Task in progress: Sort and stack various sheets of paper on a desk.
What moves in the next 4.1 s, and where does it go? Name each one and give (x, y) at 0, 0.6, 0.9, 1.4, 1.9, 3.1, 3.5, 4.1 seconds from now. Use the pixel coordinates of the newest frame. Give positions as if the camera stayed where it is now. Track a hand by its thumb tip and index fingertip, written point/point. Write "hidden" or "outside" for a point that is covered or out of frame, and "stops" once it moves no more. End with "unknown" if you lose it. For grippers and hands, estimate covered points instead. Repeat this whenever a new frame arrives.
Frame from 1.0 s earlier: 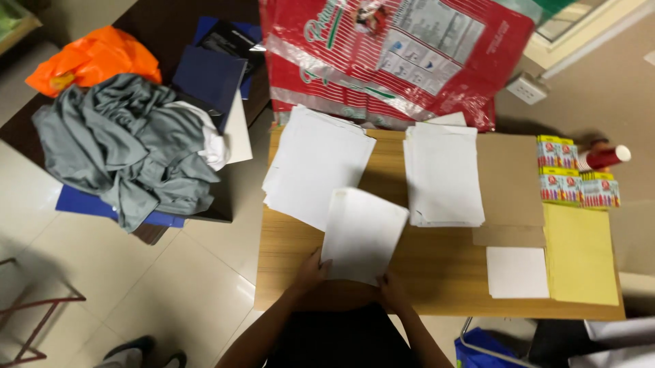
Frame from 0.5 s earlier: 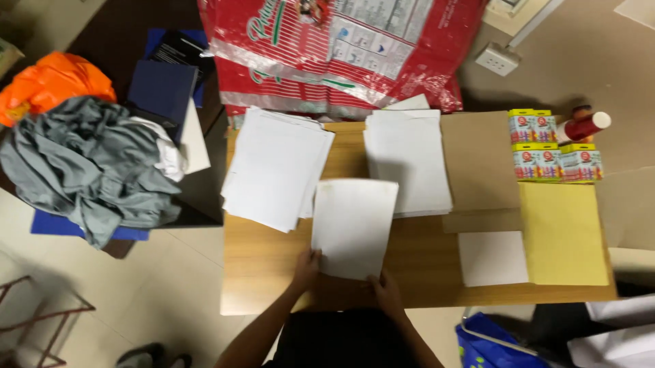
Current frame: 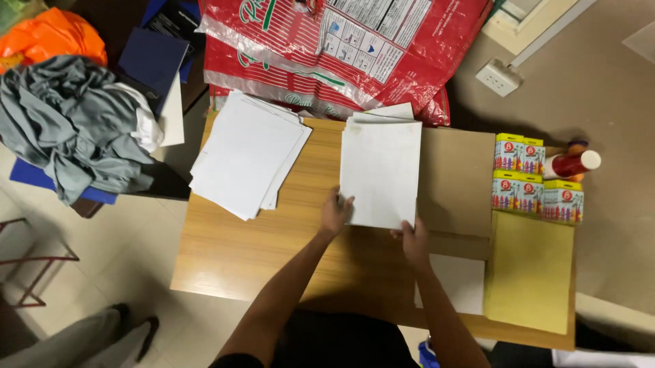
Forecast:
bunch of white printed sheets: (247, 155) (247, 155) (247, 155) (261, 158) (255, 167) (263, 166) (261, 165) (293, 168)
left hand: (352, 198)/(342, 187) (307, 232)/(303, 224) (239, 197)/(221, 184) (224, 197)/(218, 181) (231, 212)/(222, 193) (229, 201)/(226, 192) (230, 200)/(231, 198) (262, 228)/(265, 211)
right hand: (405, 219)/(402, 218) (395, 264)/(404, 253) (359, 274)/(366, 264) (298, 253)/(305, 241) (263, 205)/(271, 190) (257, 193)/(262, 186) (252, 200)/(259, 198) (303, 198)/(300, 191)

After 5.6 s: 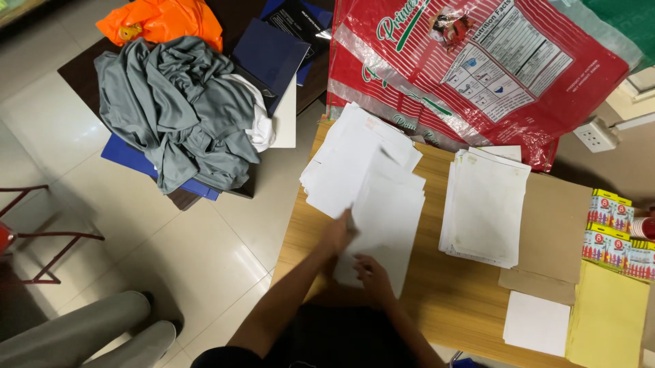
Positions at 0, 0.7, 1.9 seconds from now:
bunch of white printed sheets: (381, 225) (388, 236) (401, 266)
left hand: (356, 233)/(349, 208) (343, 258)/(345, 251) (361, 260)/(360, 250)
right hand: (358, 265)/(357, 261) (411, 251)/(410, 243) (419, 282)/(420, 282)

